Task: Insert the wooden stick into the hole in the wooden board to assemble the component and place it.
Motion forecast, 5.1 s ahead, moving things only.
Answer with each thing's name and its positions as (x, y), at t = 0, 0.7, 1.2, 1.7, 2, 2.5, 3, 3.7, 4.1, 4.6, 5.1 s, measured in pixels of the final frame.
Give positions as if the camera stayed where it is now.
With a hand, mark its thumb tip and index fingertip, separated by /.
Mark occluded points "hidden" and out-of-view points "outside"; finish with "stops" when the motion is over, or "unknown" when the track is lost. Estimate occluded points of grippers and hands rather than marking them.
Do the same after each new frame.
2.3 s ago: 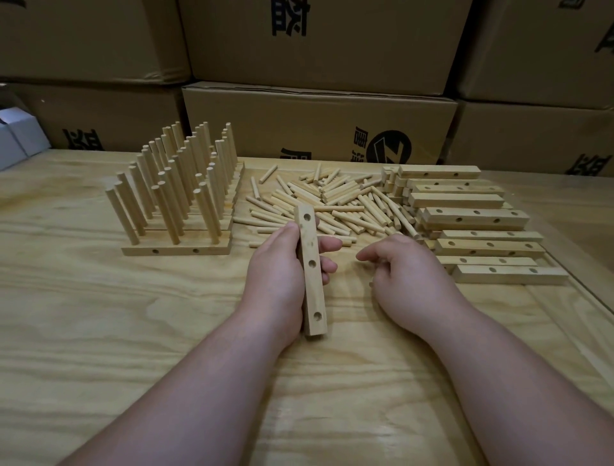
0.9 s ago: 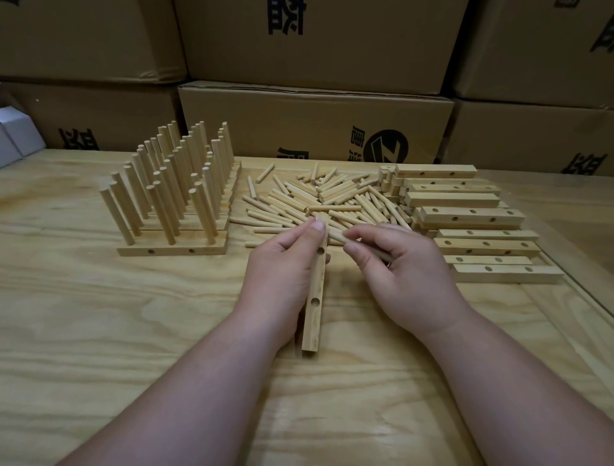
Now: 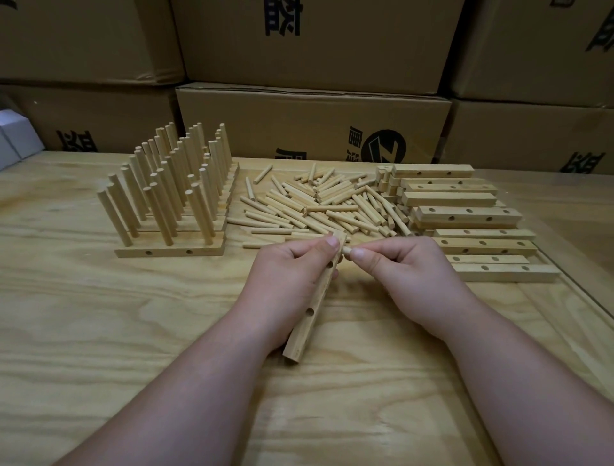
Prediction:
wooden bar with holes: (315, 300) (294, 258) (296, 259) (294, 259) (294, 260) (289, 258) (293, 253) (298, 254) (301, 258) (309, 262) (312, 264)
wooden dowel: (351, 252) (299, 182) (304, 184) (302, 182) (302, 182) (291, 179) (329, 189) (344, 198) (328, 189) (374, 182) (362, 193)
wooden dowel: hidden hidden (333, 249) (342, 263) (344, 266) (346, 257) (334, 251) (342, 246) (335, 232) (347, 243) (355, 252)
left hand: (336, 235)/(344, 241) (280, 220)/(301, 224) (281, 219)/(301, 225) (281, 220)/(300, 226) (280, 220)/(299, 226) (277, 218)/(304, 232) (287, 212)/(291, 207) (290, 211)/(301, 206) (287, 216)/(312, 224) (300, 219)/(325, 231) (304, 220)/(325, 226)
right hand: (350, 252)/(343, 250) (333, 257)/(331, 223) (341, 254)/(342, 237) (328, 263)/(341, 260) (336, 260)/(345, 269) (321, 250)/(324, 259) (325, 256)/(327, 253) (323, 243)/(325, 241) (371, 177)/(351, 203) (378, 179)/(365, 180) (366, 196)/(359, 190)

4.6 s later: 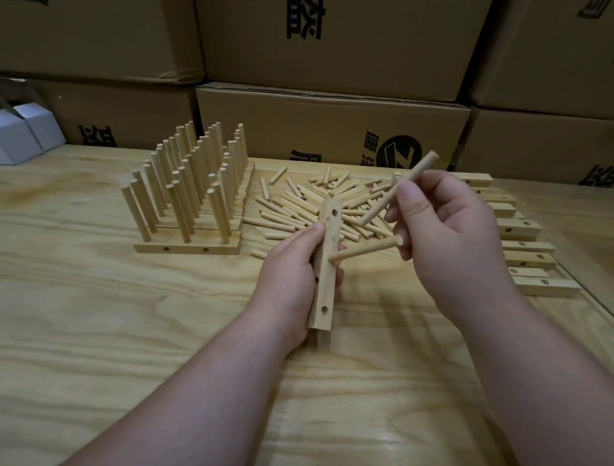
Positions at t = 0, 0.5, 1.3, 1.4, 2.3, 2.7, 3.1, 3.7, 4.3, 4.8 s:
wooden bar with holes: (326, 265) (329, 268) (324, 266) (315, 262) (301, 261) (297, 263) (296, 263) (292, 261) (303, 233) (307, 224)
wooden dowel: (398, 188) (385, 199) (352, 196) (322, 180) (293, 184) (300, 193) (302, 194) (291, 187) (283, 169) (284, 159)
wooden dowel: (366, 248) (373, 258) (353, 242) (321, 229) (307, 218) (318, 222) (319, 224) (313, 221) (325, 193) (330, 179)
wooden dowel: hidden hidden hidden (337, 254) (342, 244) (335, 256) (330, 258) (347, 259) (375, 220) (381, 203)
left hand: (319, 222)/(344, 235) (323, 223)/(343, 230) (316, 224)/(342, 226) (312, 223)/(338, 220) (295, 225)/(312, 219) (283, 226)/(308, 234) (282, 226)/(302, 222) (270, 225)/(291, 220) (272, 216)/(297, 205) (370, 313)/(362, 287)
right hand: (402, 185)/(389, 186) (389, 202)/(382, 197) (369, 215)/(371, 212) (370, 229)/(366, 243) (350, 213)/(347, 200) (334, 232)/(332, 221) (323, 238)/(329, 228) (310, 293)/(327, 282) (339, 253)/(348, 260) (355, 234)/(357, 241)

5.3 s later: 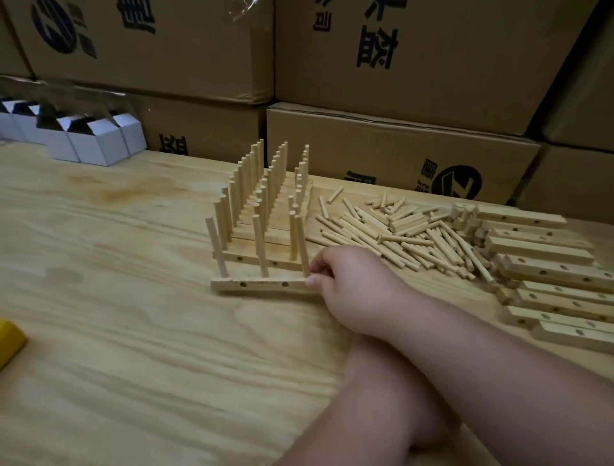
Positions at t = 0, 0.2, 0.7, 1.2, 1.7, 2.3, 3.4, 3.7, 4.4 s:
wooden bar with holes: (585, 339) (585, 339) (585, 339) (585, 339) (528, 327) (442, 314) (338, 291) (339, 292) (366, 292)

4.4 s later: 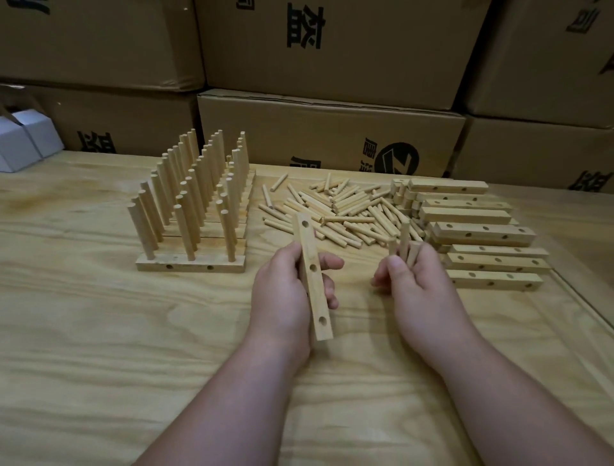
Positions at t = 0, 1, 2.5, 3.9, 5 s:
wooden bar with holes: (314, 275) (326, 289) (324, 295) (308, 266) (319, 263)
wooden dowel: (404, 242) (372, 240) (373, 239) (337, 205) (362, 213)
wooden dowel: (392, 250) (368, 245) (422, 232) (341, 261) (365, 255)
wooden dowel: (413, 256) (392, 258) (428, 245) (386, 262) (402, 253)
left hand: (299, 242)/(340, 239) (320, 240)/(320, 222) (327, 237)/(330, 244) (304, 244)/(304, 225) (322, 237)/(338, 237)
right hand: (392, 256)/(384, 266) (365, 251)/(371, 243) (392, 231)/(379, 231) (344, 266)/(347, 261) (358, 255)/(354, 250)

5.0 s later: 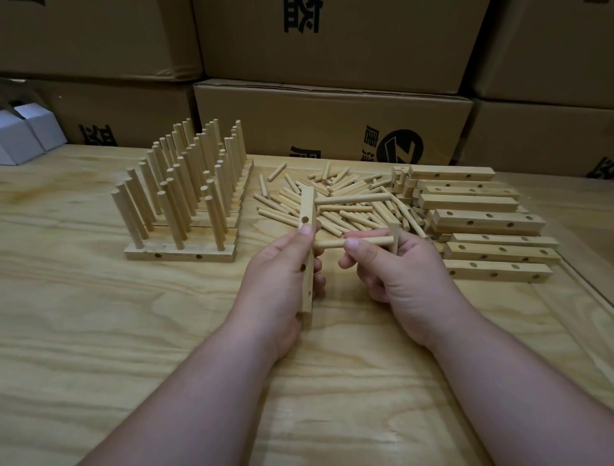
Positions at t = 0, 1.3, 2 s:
wooden bar with holes: (307, 252) (336, 247) (312, 226)
wooden dowel: (353, 199) (362, 180) (309, 159)
wooden dowel: (354, 242) (378, 226) (345, 197)
wooden dowel: (393, 239) (424, 228) (396, 236)
left hand: (310, 224)/(328, 224) (344, 252)/(336, 228) (321, 233)/(318, 210)
right hand: (347, 242)/(343, 238) (381, 210)/(372, 216) (404, 206)/(374, 234)

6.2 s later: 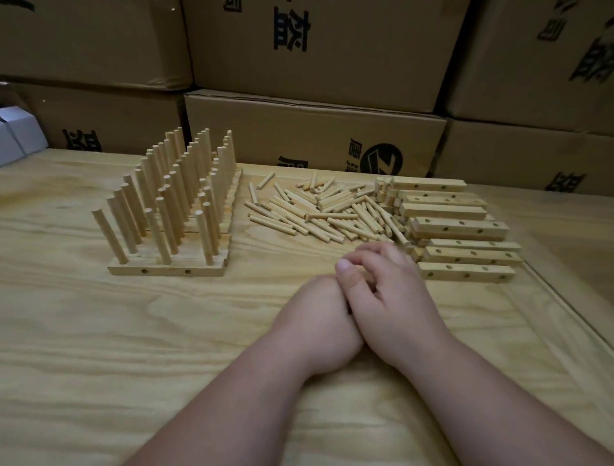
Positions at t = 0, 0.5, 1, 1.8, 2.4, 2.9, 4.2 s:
wooden bar with holes: (462, 272) (428, 269) (364, 264) (315, 256) (313, 259) (289, 254) (288, 253)
left hand: (367, 302)/(380, 314) (362, 286)/(370, 308) (339, 267)/(355, 258) (311, 235)/(322, 233) (312, 238)/(320, 232) (290, 232)/(303, 243) (290, 234)/(304, 232)
right hand: (342, 264)/(338, 264) (362, 257)/(358, 242) (362, 279)/(346, 257) (346, 217)/(340, 214) (302, 221)/(318, 205) (251, 232)/(258, 210) (287, 221)/(290, 203)

